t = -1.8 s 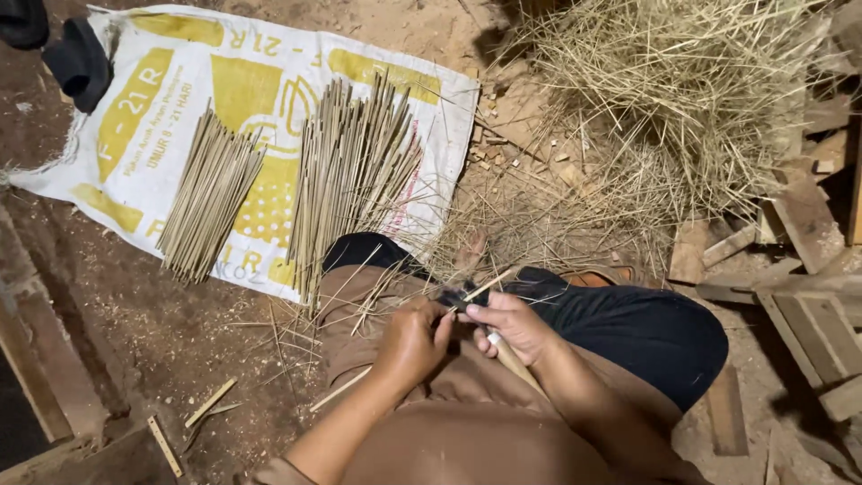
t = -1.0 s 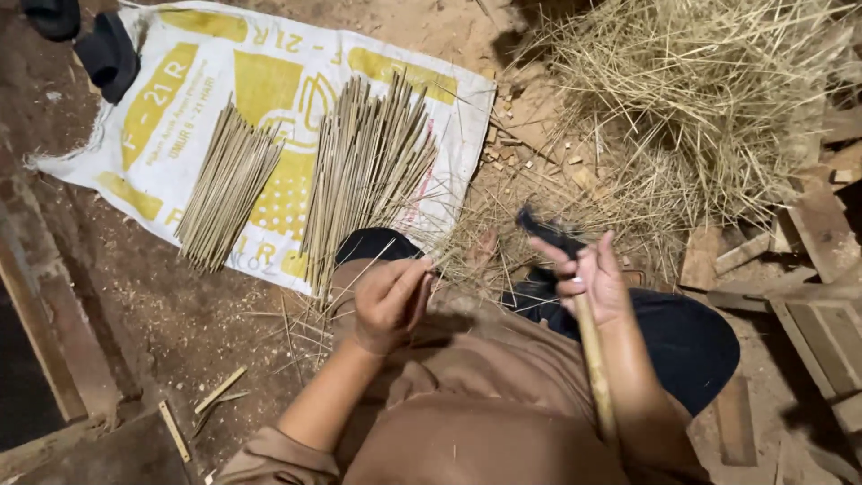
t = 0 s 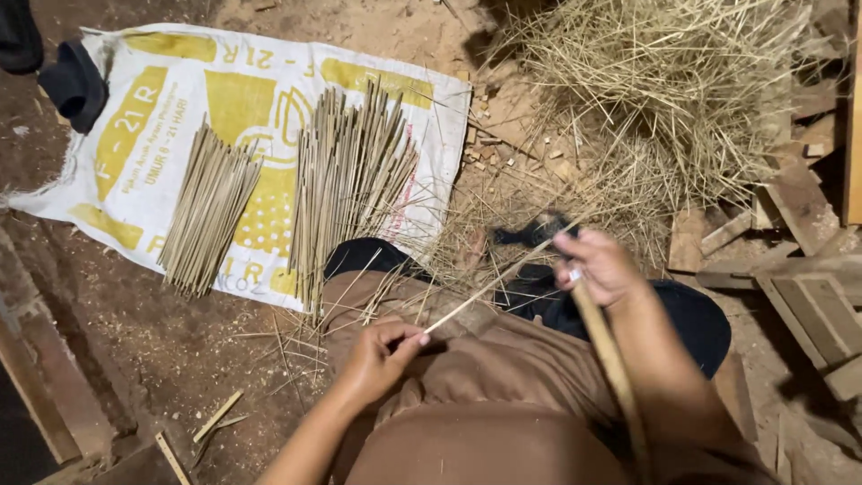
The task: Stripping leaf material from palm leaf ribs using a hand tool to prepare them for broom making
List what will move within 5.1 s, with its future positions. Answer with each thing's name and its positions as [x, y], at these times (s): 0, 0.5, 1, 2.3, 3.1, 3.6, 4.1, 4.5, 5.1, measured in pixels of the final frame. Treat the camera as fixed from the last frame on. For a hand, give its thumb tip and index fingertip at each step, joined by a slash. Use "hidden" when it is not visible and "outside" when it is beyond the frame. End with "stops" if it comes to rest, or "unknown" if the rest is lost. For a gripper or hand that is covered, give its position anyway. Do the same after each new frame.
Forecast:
knife with long wooden handle: [591, 317] [512, 339] [571, 313] [377, 209] [514, 285] [557, 324] [563, 333] [560, 339] [580, 318]
thin palm leaf rib: [493, 283] [497, 249] [433, 298] hidden hidden hidden hidden hidden hidden
thin palm leaf rib: hidden hidden hidden hidden hidden hidden [476, 275] [491, 261] [497, 268]
left hand: [425, 339]/[430, 343] [441, 303]/[444, 293] [355, 361]/[360, 357] [231, 277]/[236, 273] [314, 260]/[309, 253] [297, 251]/[293, 241] [431, 321]/[430, 314] [441, 312]/[442, 307] [441, 320]/[441, 323]
right hand: [557, 238]/[571, 242] [464, 282]/[480, 279] [530, 234]/[539, 232] [333, 182]/[333, 183] [488, 249]/[490, 252] [529, 271]/[531, 279] [523, 248]/[523, 246] [510, 263]/[519, 258] [544, 233]/[547, 236]

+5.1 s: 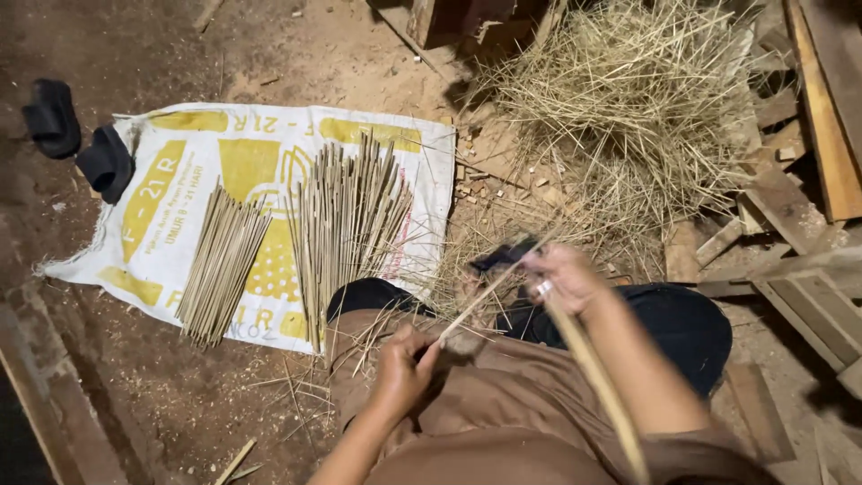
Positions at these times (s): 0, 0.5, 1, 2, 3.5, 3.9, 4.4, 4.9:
knife with long wooden handle: [570, 334] [570, 339] [556, 346] [565, 354] [544, 363] [517, 373] [554, 366] [578, 343]
thin palm leaf rib: [485, 292] [495, 284] [494, 279] [497, 291] [484, 296] [425, 372] [437, 364] [332, 271]
left hand: [435, 347]/[436, 350] [445, 343]/[450, 337] [443, 340]/[445, 334] [442, 351]/[454, 352] [434, 338]/[433, 329] [454, 342]/[453, 329] [454, 349]/[452, 352] [337, 294]/[356, 298]
right hand: [525, 256]/[529, 258] [520, 261]/[515, 262] [504, 274]/[498, 264] [514, 275]/[527, 273] [490, 297]/[492, 291] [477, 310]/[490, 307] [505, 288]/[516, 294] [543, 274]/[545, 279]

